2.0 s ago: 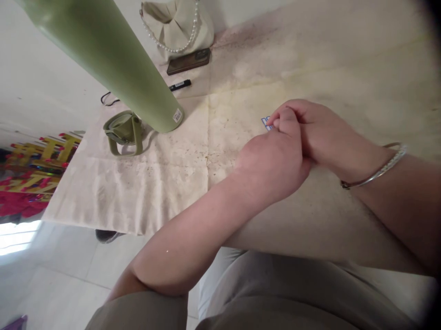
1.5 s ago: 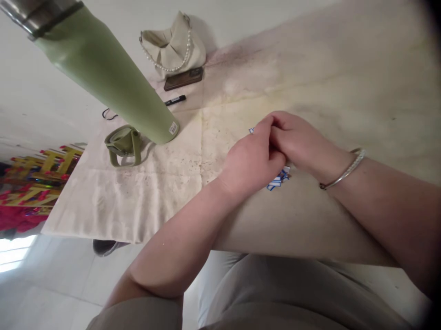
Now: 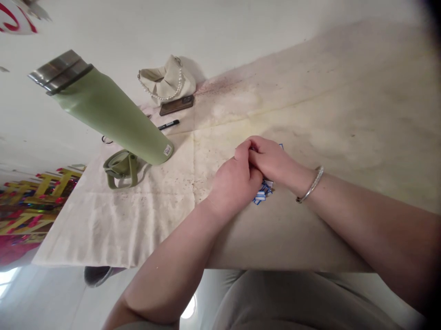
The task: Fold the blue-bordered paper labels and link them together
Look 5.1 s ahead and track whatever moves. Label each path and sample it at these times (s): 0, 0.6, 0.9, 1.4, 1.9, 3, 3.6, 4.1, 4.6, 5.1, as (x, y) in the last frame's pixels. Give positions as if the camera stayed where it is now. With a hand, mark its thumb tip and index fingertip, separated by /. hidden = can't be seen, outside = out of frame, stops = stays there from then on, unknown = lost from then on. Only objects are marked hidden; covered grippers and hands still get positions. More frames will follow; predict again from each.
left hand: (250, 169)/(251, 143) (262, 180)/(249, 150) (266, 183)/(252, 153) (268, 182)/(255, 150) (268, 186)/(254, 152) (276, 193)/(262, 155) (279, 200)/(269, 159) (278, 201)/(270, 164) (264, 172)/(273, 141) (271, 179)/(255, 149)
right hand: (246, 152)/(244, 155) (244, 158)/(241, 159) (243, 160)/(241, 160) (245, 160)/(242, 159) (243, 160)/(240, 160) (240, 162)/(240, 163) (240, 165)/(238, 167) (238, 165)/(237, 165) (248, 155)/(244, 152) (268, 125)/(263, 124)

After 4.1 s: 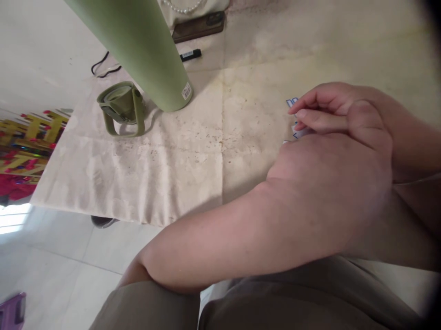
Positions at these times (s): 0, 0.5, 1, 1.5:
left hand: (364, 171)/(366, 114) (352, 127)/(390, 73) (338, 144)/(319, 100) (359, 169)/(343, 119)
right hand: (295, 117)/(292, 118) (324, 99)/(321, 92) (365, 54)/(351, 55) (374, 46)/(355, 49)

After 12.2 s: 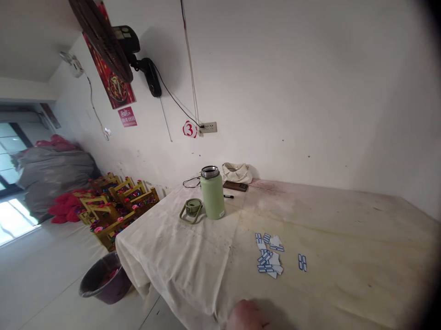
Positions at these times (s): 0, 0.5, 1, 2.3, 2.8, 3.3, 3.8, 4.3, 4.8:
blue-bordered paper label: (302, 262) (302, 262) (302, 262) (302, 262) (302, 262) (305, 266) (291, 274) (305, 286) (301, 282)
blue-bordered paper label: hidden hidden hidden (269, 255) (269, 255) (269, 255) (269, 255) (269, 255) (280, 247)

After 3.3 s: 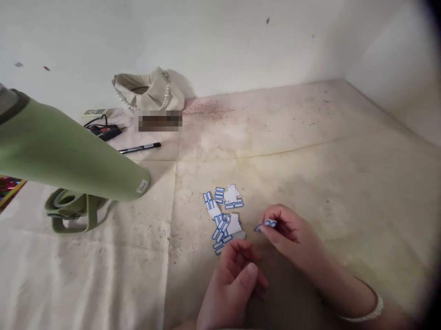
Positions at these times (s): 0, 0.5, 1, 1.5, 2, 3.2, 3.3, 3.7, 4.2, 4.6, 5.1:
blue-bordered paper label: (266, 225) (253, 250) (278, 280) (270, 268) (252, 259) (287, 291) (283, 286) (270, 269) (252, 258) (251, 265) (255, 264)
blue-bordered paper label: (220, 228) (220, 228) (220, 228) (234, 216) (253, 262) (282, 289) (278, 285) (267, 269) (250, 257) (250, 265) (254, 264)
blue-bordered paper label: (222, 244) (222, 244) (222, 244) (222, 244) (222, 244) (226, 243) (228, 241) (265, 213) (259, 247) (257, 252) (255, 259)
left hand: (255, 265)/(252, 252) (254, 257)/(248, 264) (270, 289)/(265, 287) (263, 273)/(257, 279) (257, 259)/(252, 267) (273, 282)/(281, 286) (270, 279)/(279, 283) (262, 264)/(263, 271) (256, 256)/(255, 257) (243, 251)/(254, 258) (249, 255)/(251, 255)
right hand: (263, 224)/(264, 227) (253, 249)/(257, 259) (233, 228)/(232, 219) (241, 215)/(240, 217) (256, 254)/(262, 258) (234, 243)/(229, 239) (235, 241)/(234, 240) (264, 219)/(265, 219) (262, 254)/(263, 252) (257, 258)/(256, 262) (257, 273)/(247, 262)

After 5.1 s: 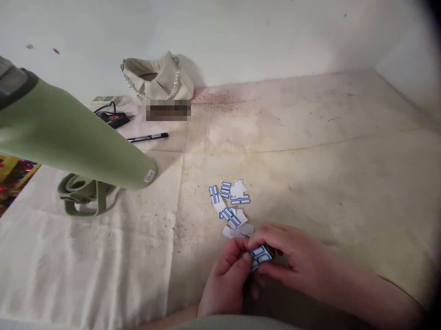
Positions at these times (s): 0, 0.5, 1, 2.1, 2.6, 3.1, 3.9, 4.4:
blue-bordered paper label: (259, 259) (264, 259) (267, 264) (256, 266) (253, 260) (259, 256) (262, 259) (259, 257)
blue-bordered paper label: (260, 255) (261, 256) (264, 261) (256, 265) (253, 259) (259, 255) stops
blue-bordered paper label: (246, 229) (246, 229) (236, 226) (254, 260) (256, 244) (260, 252) stops
left hand: (254, 251)/(255, 250) (258, 253)/(252, 256) (260, 258)/(255, 258) (263, 256)/(258, 254) (248, 247)/(250, 246) (250, 249)/(249, 249) (254, 252)/(249, 256) (251, 249)/(249, 250)
right hand: (261, 268)/(252, 257) (248, 222)/(247, 217) (243, 219)/(246, 222) (266, 258)/(258, 264) (256, 247)/(248, 246) (260, 264)/(253, 253) (256, 247)/(247, 243) (261, 273)/(249, 251)

